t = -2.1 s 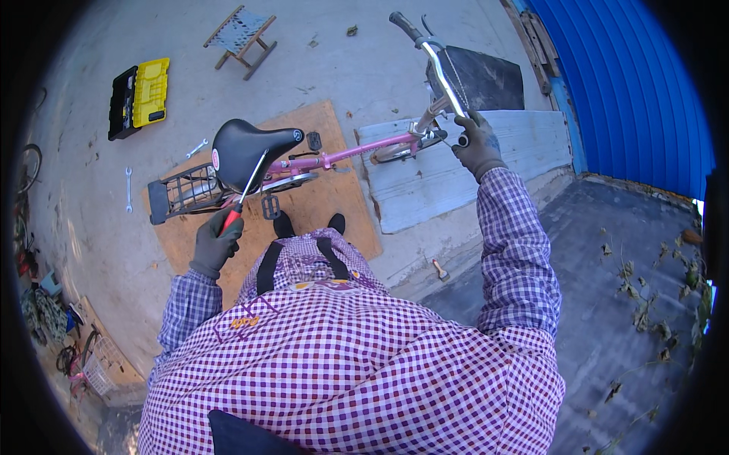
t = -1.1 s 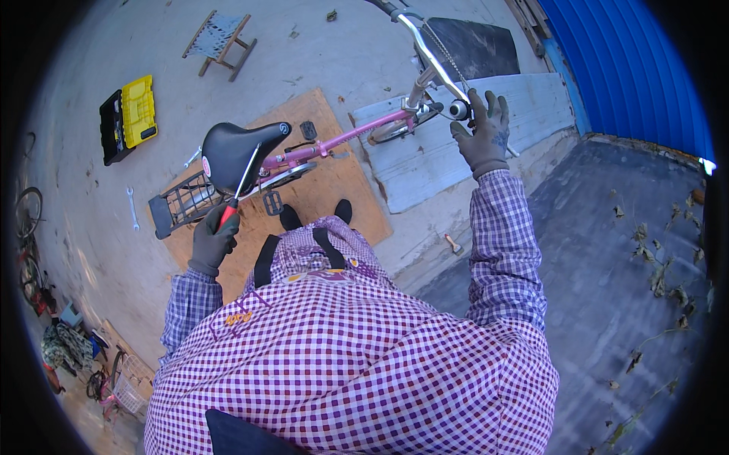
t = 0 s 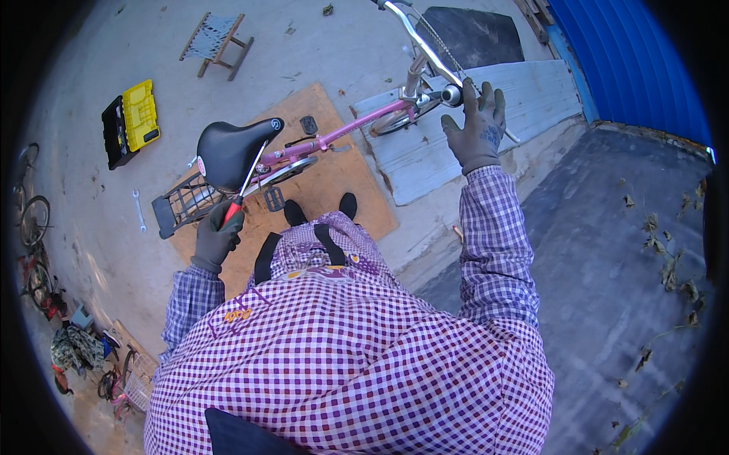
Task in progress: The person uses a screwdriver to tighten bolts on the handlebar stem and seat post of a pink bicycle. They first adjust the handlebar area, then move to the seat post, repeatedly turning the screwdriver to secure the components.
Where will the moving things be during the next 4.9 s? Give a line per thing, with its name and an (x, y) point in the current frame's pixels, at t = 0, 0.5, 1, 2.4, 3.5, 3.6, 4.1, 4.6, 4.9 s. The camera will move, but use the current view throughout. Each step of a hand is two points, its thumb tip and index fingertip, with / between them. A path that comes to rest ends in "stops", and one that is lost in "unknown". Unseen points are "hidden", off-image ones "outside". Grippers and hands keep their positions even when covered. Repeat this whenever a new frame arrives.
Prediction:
red-handled screwdriver: (240, 196) (247, 191) (250, 196) (290, 211) (275, 167) (274, 165) (266, 150) (268, 145) (263, 144)
pink bicycle: (330, 138) (332, 135) (338, 138) (348, 143) (335, 143) (335, 143) (332, 136) (329, 128) (326, 123)
left hand: (239, 214)/(237, 202) (245, 210)/(242, 200) (249, 215)/(245, 204) (293, 232)/(286, 220) (267, 189)/(264, 171) (265, 188)/(263, 170) (256, 170)/(257, 151) (258, 163)/(258, 146) (254, 161)/(254, 145)
right hand: (449, 120)/(465, 81) (454, 130)/(467, 97) (461, 131)/(468, 108) (424, 100)/(440, 69) (448, 105)/(464, 87) (455, 104)/(469, 86) (474, 115)/(495, 106) (439, 113)/(467, 102) (437, 124)/(453, 114)

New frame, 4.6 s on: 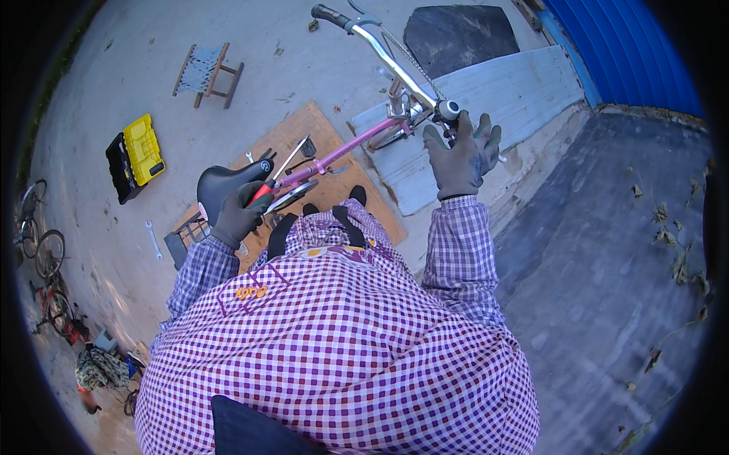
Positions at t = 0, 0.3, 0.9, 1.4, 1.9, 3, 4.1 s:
red-handled screwdriver: (275, 180) (269, 179) (264, 180) (260, 181) stops
pink bicycle: (328, 160) (323, 159) (322, 159) (319, 157) (319, 156) (313, 157) (311, 157)
left hand: (267, 198)/(265, 182) (263, 197)/(261, 180) (258, 199)/(256, 182) (253, 204)/(252, 185) stops
right hand: (432, 134)/(459, 119) (429, 147)/(444, 136) (431, 137)/(451, 125) (417, 139)/(435, 124) (416, 136)/(436, 117) (429, 132)/(452, 109) (436, 123)/(464, 102)

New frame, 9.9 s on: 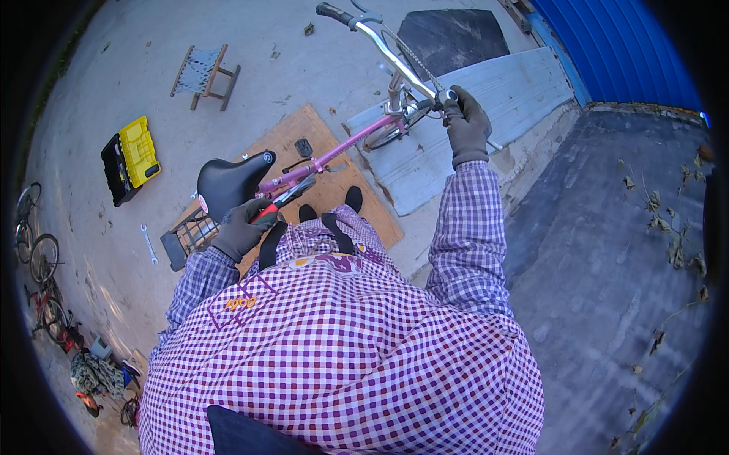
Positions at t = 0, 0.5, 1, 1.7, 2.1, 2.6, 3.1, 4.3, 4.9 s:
red-handled screwdriver: (280, 205) (279, 204) (275, 193) (274, 195) (272, 196) (273, 200) (274, 200) (334, 244) (335, 246)
pink bicycle: (323, 159) (323, 159) (318, 149) (320, 148) (320, 148) (321, 149) (318, 151) (330, 175) (338, 179)
left hand: (275, 218)/(270, 205) (271, 216)/(268, 204) (269, 206)/(264, 193) (267, 207)/(263, 194) (263, 210)/(261, 194) (267, 213)/(262, 201) (267, 213)/(265, 202) (336, 256)/(324, 248) (341, 259)/(328, 253)
right hand: (448, 101)/(455, 91) (453, 103)/(462, 89) (448, 106)/(466, 88) (453, 105)/(468, 93) (459, 107)/(471, 95) (462, 108)/(471, 92) (446, 104)/(457, 90) (450, 97)/(462, 79) (451, 100)/(460, 81)

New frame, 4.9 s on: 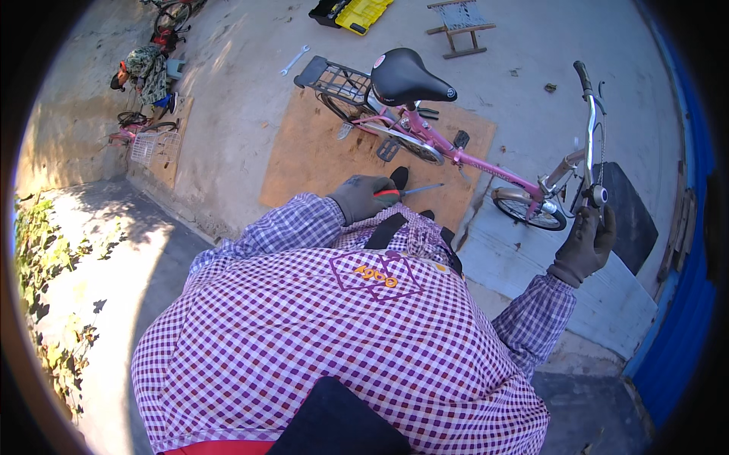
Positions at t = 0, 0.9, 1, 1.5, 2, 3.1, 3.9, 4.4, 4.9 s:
red-handled screwdriver: (403, 192) (383, 197) (384, 192) (365, 163) (344, 152) (354, 152) (358, 140) (365, 142) (415, 107)
pink bicycle: (465, 158) (461, 157) (459, 156) (458, 155) (464, 160) (467, 160) (463, 160) (466, 155) (476, 141)
left hand: (395, 203)/(392, 190) (375, 205)/(371, 195) (375, 200)/(372, 189) (356, 167)/(355, 159) (331, 164)/(330, 149) (340, 159)/(341, 148) (345, 148)/(346, 139) (353, 150)/(353, 140) (404, 119)/(405, 107)
right hand: (591, 211)/(608, 211) (596, 216)/(612, 220) (594, 214)/(614, 217) (603, 222)/(617, 229) (604, 222)/(622, 229) (598, 218)/(618, 223) (599, 224)/(612, 228) (590, 225)/(603, 229) (592, 238)/(603, 234)

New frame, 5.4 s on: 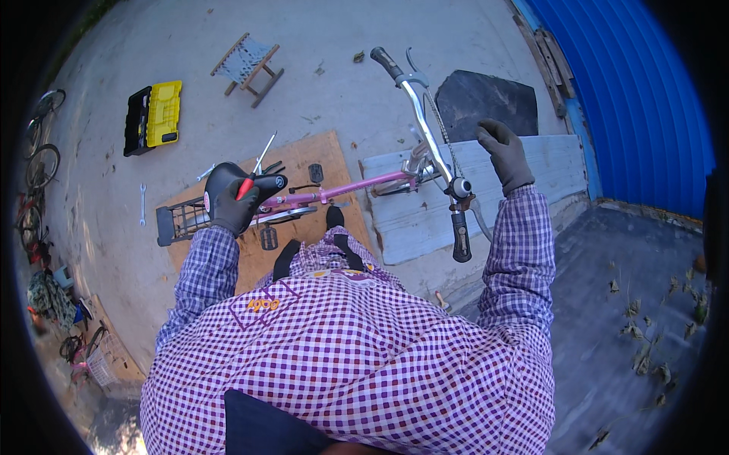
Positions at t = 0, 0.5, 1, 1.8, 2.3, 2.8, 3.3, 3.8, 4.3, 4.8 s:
red-handled screwdriver: (253, 174) (243, 175) (239, 176) (233, 179) (233, 181) (236, 184) (237, 188) (241, 187) (257, 182) (264, 175)
pink bicycle: (333, 192) (334, 185) (330, 186) (318, 189) (316, 193) (318, 195) (321, 196) (325, 200) (321, 210) (324, 213)
right hand: (479, 132)/(481, 124) (384, 75)/(415, 62) (377, 78)/(401, 73) (376, 90)/(405, 68) (387, 89)/(418, 76) (396, 94)/(427, 81) (389, 76)/(424, 53) (410, 79)/(442, 60) (460, 234)/(479, 214) (463, 242)/(497, 220)

